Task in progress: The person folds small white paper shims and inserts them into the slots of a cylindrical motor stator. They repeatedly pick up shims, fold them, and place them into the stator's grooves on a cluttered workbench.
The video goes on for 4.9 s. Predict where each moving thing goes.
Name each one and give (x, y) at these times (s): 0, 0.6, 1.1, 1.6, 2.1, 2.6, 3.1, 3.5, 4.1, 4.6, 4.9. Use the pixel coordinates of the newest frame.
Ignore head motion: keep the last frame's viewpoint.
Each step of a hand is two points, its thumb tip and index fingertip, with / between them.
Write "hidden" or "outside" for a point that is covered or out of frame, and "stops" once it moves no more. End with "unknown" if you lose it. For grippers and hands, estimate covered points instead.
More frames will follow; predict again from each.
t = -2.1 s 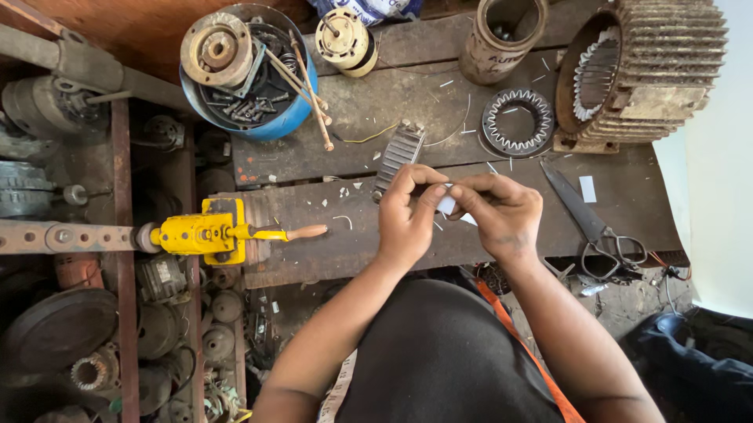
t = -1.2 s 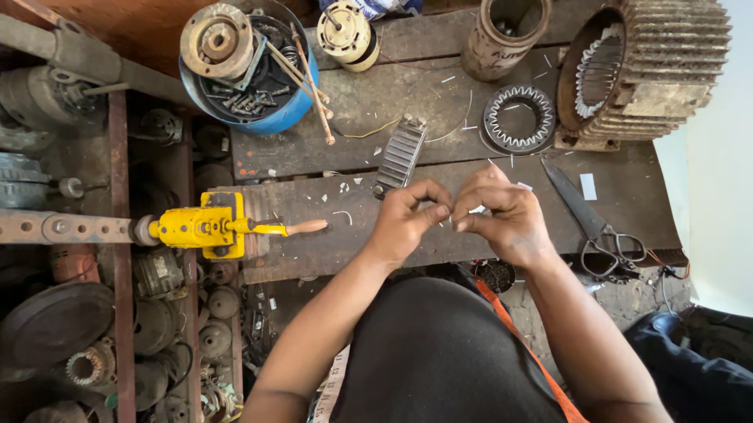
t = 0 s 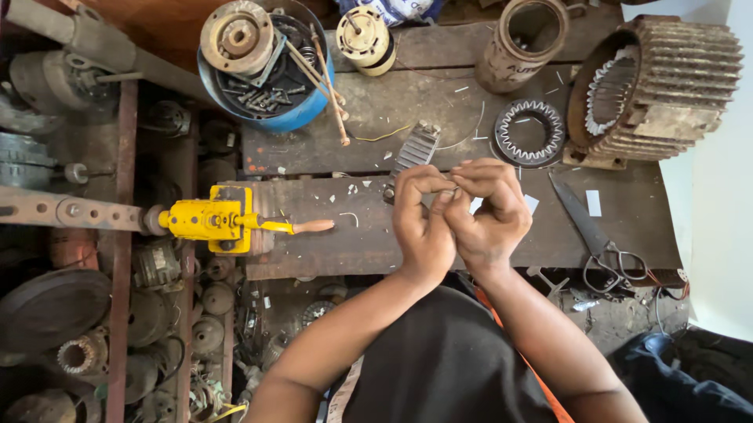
white paper shim: (452, 192) (455, 190) (462, 210) (454, 197) (460, 196) (454, 199) (442, 190) (458, 185) (437, 208) hidden hidden
left hand: (450, 189)/(449, 189) (450, 186)/(446, 183) (454, 216)/(445, 212) (453, 201)/(436, 162) (456, 205)/(456, 187) (454, 204)/(449, 200) (427, 187)/(428, 186) (444, 189)/(439, 188) (411, 203)/(410, 195) (412, 147)/(403, 129) (414, 146)/(403, 127)
right hand: (455, 187)/(461, 185) (452, 192)/(461, 184) (466, 211)/(477, 211) (458, 202)/(461, 169) (465, 192)/(463, 178) (458, 202)/(451, 188) (484, 172)/(492, 172) (464, 188)/(462, 179) (447, 216)/(447, 204) (420, 175)/(423, 170) (423, 172)/(430, 162)

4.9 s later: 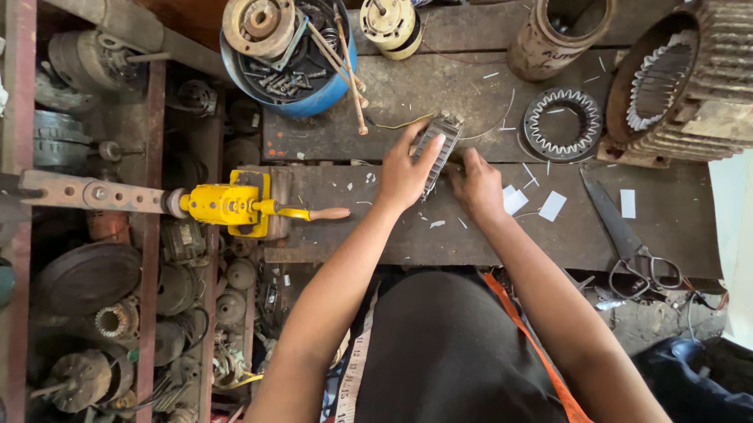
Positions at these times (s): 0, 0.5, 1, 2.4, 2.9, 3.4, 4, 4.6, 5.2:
white paper shim: hidden hidden hidden (502, 240) (489, 233) (469, 217) (475, 205) (488, 204) (482, 215)
left hand: (439, 140)/(429, 118) (439, 142)/(429, 120) (441, 139)/(437, 118) (497, 227)/(501, 219) (485, 221)/(488, 218) (468, 203)/(465, 195) (467, 200)/(465, 198) (478, 195)/(481, 183) (479, 199)/(479, 194)
right hand: (447, 165)/(456, 155) (444, 177)/(444, 168) (447, 187)/(448, 167) (514, 236)/(518, 228) (501, 228)/(508, 223) (482, 211)/(486, 207) (478, 220)/(485, 212) (496, 203)/(506, 184) (489, 207)/(496, 200)

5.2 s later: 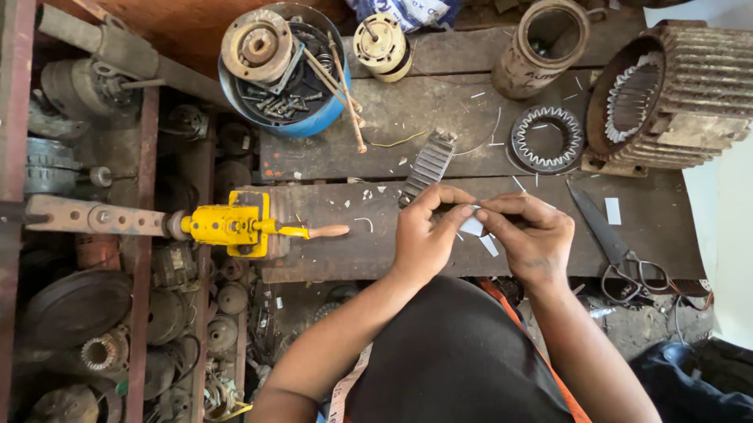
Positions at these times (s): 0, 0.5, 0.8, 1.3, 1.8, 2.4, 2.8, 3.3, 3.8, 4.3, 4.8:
white paper shim: (473, 222) (479, 226) (482, 233) (478, 257) (505, 234) (524, 209) (492, 198) (481, 210) (473, 215) (468, 202) (460, 201)
left hand: (469, 207)/(469, 202) (478, 216)/(477, 210) (474, 233)/(471, 234) (487, 240)/(486, 210) (494, 243)/(495, 231) (506, 199)/(507, 199) (468, 203)/(471, 195) (471, 219)/(467, 205) (469, 217)/(465, 213) (454, 199)/(449, 198) (448, 208)/(445, 203)
right hand: (479, 214)/(485, 207) (489, 221)/(498, 217) (482, 236)/(490, 224) (490, 243)/(498, 242) (496, 237)/(495, 217) (540, 202)/(545, 199) (492, 206)/(496, 198) (482, 211)/(495, 173) (477, 217)/(473, 204) (470, 203)/(480, 201) (474, 205)/(472, 191)

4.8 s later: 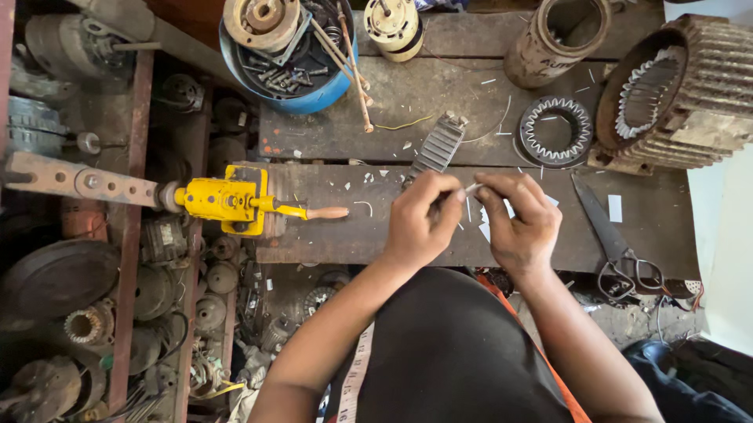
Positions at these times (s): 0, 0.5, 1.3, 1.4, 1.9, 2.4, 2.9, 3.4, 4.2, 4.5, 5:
small ribbed motor stator: (438, 146) (438, 146) (436, 144) (432, 146) (428, 153) (431, 152) (425, 157) (430, 156) (429, 154) (433, 161) (447, 158)
white paper shim: (471, 188) (457, 235) (430, 180) (431, 179) (437, 177) (433, 178) (434, 170) (439, 168) (436, 163) hidden hidden
left hand: (458, 194)/(456, 189) (448, 230)/(448, 226) (436, 144)/(425, 133) (429, 145)/(419, 133) (419, 147)/(413, 130) (421, 144)/(418, 130) (415, 149)/(421, 150) (422, 146)/(420, 144) (414, 147)/(418, 137) (402, 166)/(415, 156) (412, 179)/(422, 149)
right hand: (485, 192)/(484, 178) (456, 246)/(461, 244) (437, 180)/(436, 170) (437, 181)/(433, 170) (437, 189)/(444, 178) (439, 185)/(438, 167) (441, 186)/(441, 169) (438, 193)/(441, 168) (435, 182)/(437, 166) (436, 170)/(440, 165) (455, 174)/(456, 166)

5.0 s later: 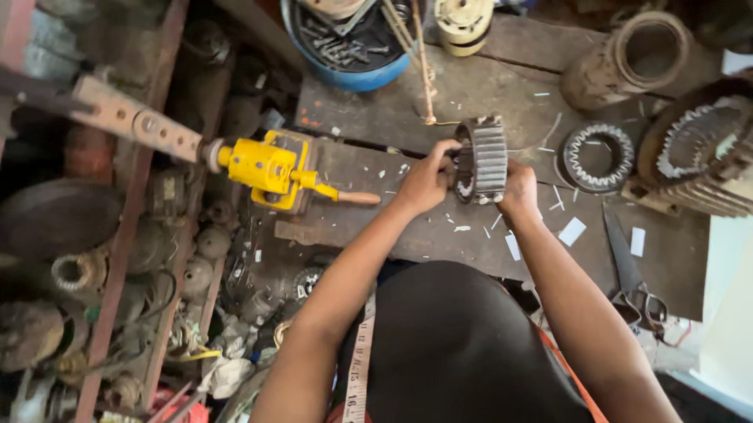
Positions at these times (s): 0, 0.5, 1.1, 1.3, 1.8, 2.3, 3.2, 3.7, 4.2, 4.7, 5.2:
small ribbed motor stator: (481, 160) (474, 163) (469, 160) (458, 166) (458, 166) (462, 172) (445, 181) (465, 187) stops
white paper shim: hidden hidden hidden hidden (525, 234) (530, 229) (544, 249) (544, 275) (513, 257) (523, 254) (533, 269)
left hand: (439, 178)/(454, 148) (448, 174)/(441, 155) (442, 171)/(435, 159) (430, 175)/(424, 164) (430, 182)/(429, 177) (485, 139)/(449, 127) (443, 215)/(424, 175) (540, 262)/(537, 250) (508, 236)/(509, 232) (520, 239)/(517, 229) (531, 256)/(529, 258)
right hand: (485, 176)/(486, 168) (478, 175)/(482, 171) (479, 171)/(482, 162) (508, 204)/(511, 195) (519, 235)/(528, 225) (526, 227)/(535, 218) (551, 254)/(547, 241) (562, 274)/(568, 263) (527, 253)/(533, 239) (542, 250)/(551, 246) (539, 272)/(548, 266)

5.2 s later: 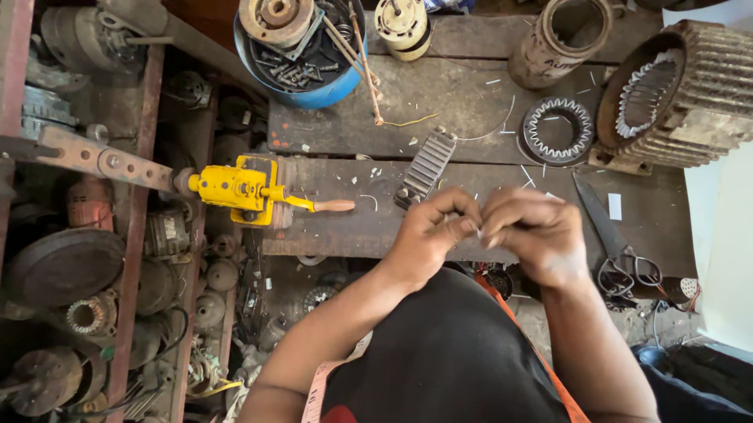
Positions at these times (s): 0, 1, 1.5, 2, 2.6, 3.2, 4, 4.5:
white paper shim: (480, 234) (475, 233) (466, 235) (466, 229) (476, 227) (470, 225) (463, 223) (462, 222)
large metal scissors: (614, 246) (614, 246) (614, 246) (614, 246) (614, 246) (614, 246) (596, 227) (702, 257)
left hand: (477, 222)/(476, 224) (472, 219)/(478, 214) (466, 214)/(465, 214) (464, 211)/(466, 210) (470, 219)/(473, 219) (467, 234)/(464, 229) (462, 264)/(468, 233) (453, 269)/(469, 230)
right hand: (486, 236)/(492, 229) (487, 221)/(486, 219) (477, 222)/(479, 217) (478, 217)/(488, 215) (481, 229)/(486, 225) (469, 264)/(473, 225) (589, 219)/(604, 217) (684, 254)/(697, 246)

